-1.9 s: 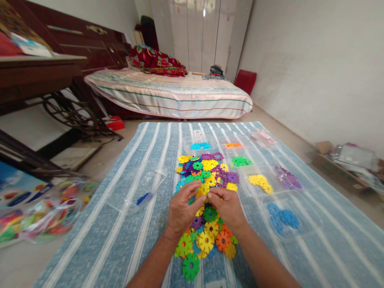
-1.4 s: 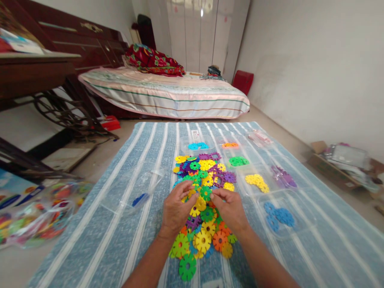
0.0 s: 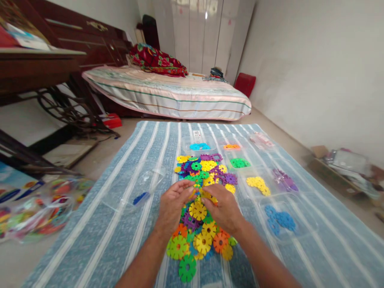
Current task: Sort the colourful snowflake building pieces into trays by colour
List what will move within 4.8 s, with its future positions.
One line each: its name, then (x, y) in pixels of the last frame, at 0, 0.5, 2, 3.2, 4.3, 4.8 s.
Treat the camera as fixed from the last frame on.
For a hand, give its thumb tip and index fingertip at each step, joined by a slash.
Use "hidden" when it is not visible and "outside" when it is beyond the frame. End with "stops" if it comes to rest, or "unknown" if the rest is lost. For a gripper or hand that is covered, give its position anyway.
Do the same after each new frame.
yellow snowflake piece: (207, 194) (212, 198) (249, 188) hidden hidden hidden
left hand: (194, 189)/(191, 184) (195, 188)/(195, 187) (178, 188)/(179, 185) stops
right hand: (205, 199)/(199, 193) (207, 198)/(205, 202) (237, 190)/(238, 187) (220, 191)/(222, 201) (234, 186)/(231, 188) (223, 188)/(218, 188)

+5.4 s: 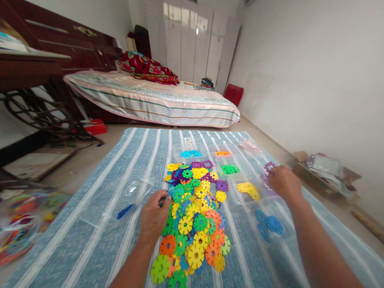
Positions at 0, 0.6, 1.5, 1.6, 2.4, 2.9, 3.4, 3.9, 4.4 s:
purple snowflake piece: (269, 169) (270, 178) hidden hidden hidden hidden hidden hidden hidden
purple snowflake piece: (221, 186) (221, 186) (221, 186) (221, 186) (249, 174) (266, 167) hidden hidden hidden
purple snowflake piece: hidden hidden hidden hidden hidden (217, 191) (211, 195) (212, 194) (258, 176)
right hand: (270, 175)/(269, 177) (274, 182)/(275, 186) (265, 182)/(264, 184) (246, 185)/(244, 185) (213, 193)/(205, 190) (268, 169)/(263, 165) (217, 197)/(212, 195) (218, 196)/(213, 193) (252, 174)/(253, 173)

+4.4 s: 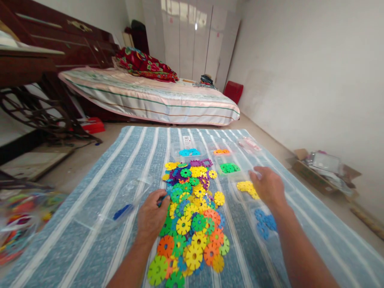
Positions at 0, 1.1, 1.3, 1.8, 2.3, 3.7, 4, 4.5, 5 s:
yellow snowflake piece: (219, 198) (219, 198) (219, 198) (212, 200) (243, 185) hidden hidden hidden hidden
yellow snowflake piece: (184, 225) (184, 225) (184, 225) (184, 225) (184, 225) (184, 225) (184, 225) (184, 227) (253, 188)
right hand: (251, 173)/(252, 171) (243, 179)/(241, 177) (227, 195)/(222, 196) (220, 202)/(216, 202) (240, 183)/(237, 180) (205, 202)/(203, 203) (183, 235)/(183, 221) (184, 230)/(181, 234) (247, 187)/(246, 185)

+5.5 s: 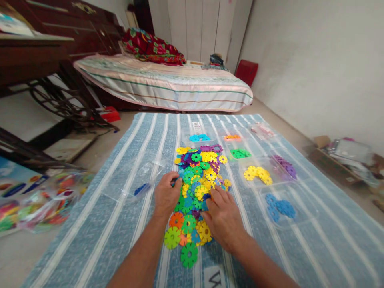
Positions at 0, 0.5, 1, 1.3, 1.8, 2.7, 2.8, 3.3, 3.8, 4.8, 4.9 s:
yellow snowflake piece: hidden hidden (216, 181) (206, 160) (199, 155) hidden hidden hidden hidden hidden hidden
yellow snowflake piece: hidden hidden (207, 213) (207, 213) (207, 213) (207, 213) (206, 213) (234, 178) hidden hidden hidden
yellow snowflake piece: hidden hidden hidden hidden hidden hidden hidden (205, 226) (206, 228) (250, 185) hidden
right hand: (203, 211)/(204, 205) (209, 202)/(203, 203) (216, 183)/(215, 193) (205, 159)/(213, 170) (201, 152)/(202, 161) (206, 219)/(204, 212) (209, 217)/(204, 212) (240, 182)/(235, 178) (207, 231)/(204, 215) (243, 183)/(240, 179) (231, 196)/(227, 192)

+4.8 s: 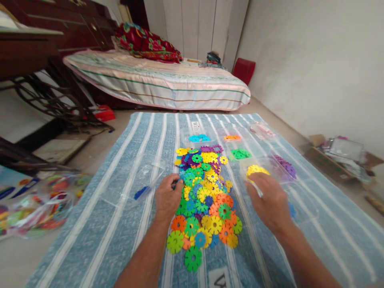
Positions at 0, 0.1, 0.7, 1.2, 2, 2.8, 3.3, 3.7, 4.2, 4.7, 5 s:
yellow snowflake piece: (215, 225) (215, 225) (206, 226) (254, 188) hidden hidden hidden hidden hidden hidden hidden
green snowflake piece: (224, 211) (224, 211) (224, 211) (224, 211) (224, 211) (223, 207) (241, 154) hidden hidden hidden hidden
green snowflake piece: (192, 226) (192, 226) (192, 226) (192, 226) (192, 226) (192, 226) (192, 226) (192, 226) (192, 226) (192, 228) (226, 169)
right hand: (247, 184)/(244, 180) (235, 197)/(231, 194) (206, 225)/(205, 223) (245, 187)/(242, 183) (239, 198)/(237, 200) (224, 211)/(221, 212) (238, 158)/(237, 159) (199, 222)/(198, 217) (192, 232)/(193, 222) (194, 227)/(196, 227) (230, 170)/(230, 172)

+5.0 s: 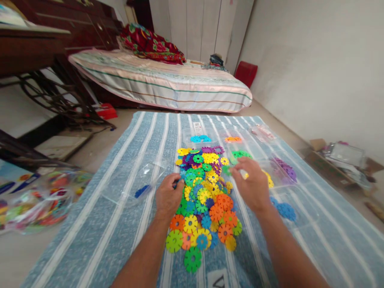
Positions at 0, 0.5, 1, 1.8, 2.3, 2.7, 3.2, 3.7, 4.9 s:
lime green snowflake piece: (174, 241) (174, 241) (173, 246) (185, 192) (200, 209) (151, 174) (160, 179) stops
blue snowflake piece: (202, 241) (202, 241) (202, 241) (202, 241) (202, 241) (202, 241) (202, 241) (202, 241) (207, 225)
left hand: (181, 180)/(182, 178) (182, 181)/(183, 179) (181, 181)/(182, 178) (193, 187)/(195, 187) (193, 204)/(194, 202) (142, 172)/(148, 172) (150, 171)/(152, 172) (155, 194)/(151, 196) unknown
right hand: (232, 171)/(232, 173) (186, 239)/(186, 228) (173, 250)/(174, 233) (211, 203)/(207, 207) (212, 205)/(207, 208) (226, 210)/(221, 208) (231, 214)/(225, 214) (206, 251)/(202, 240) (210, 232)/(207, 221)

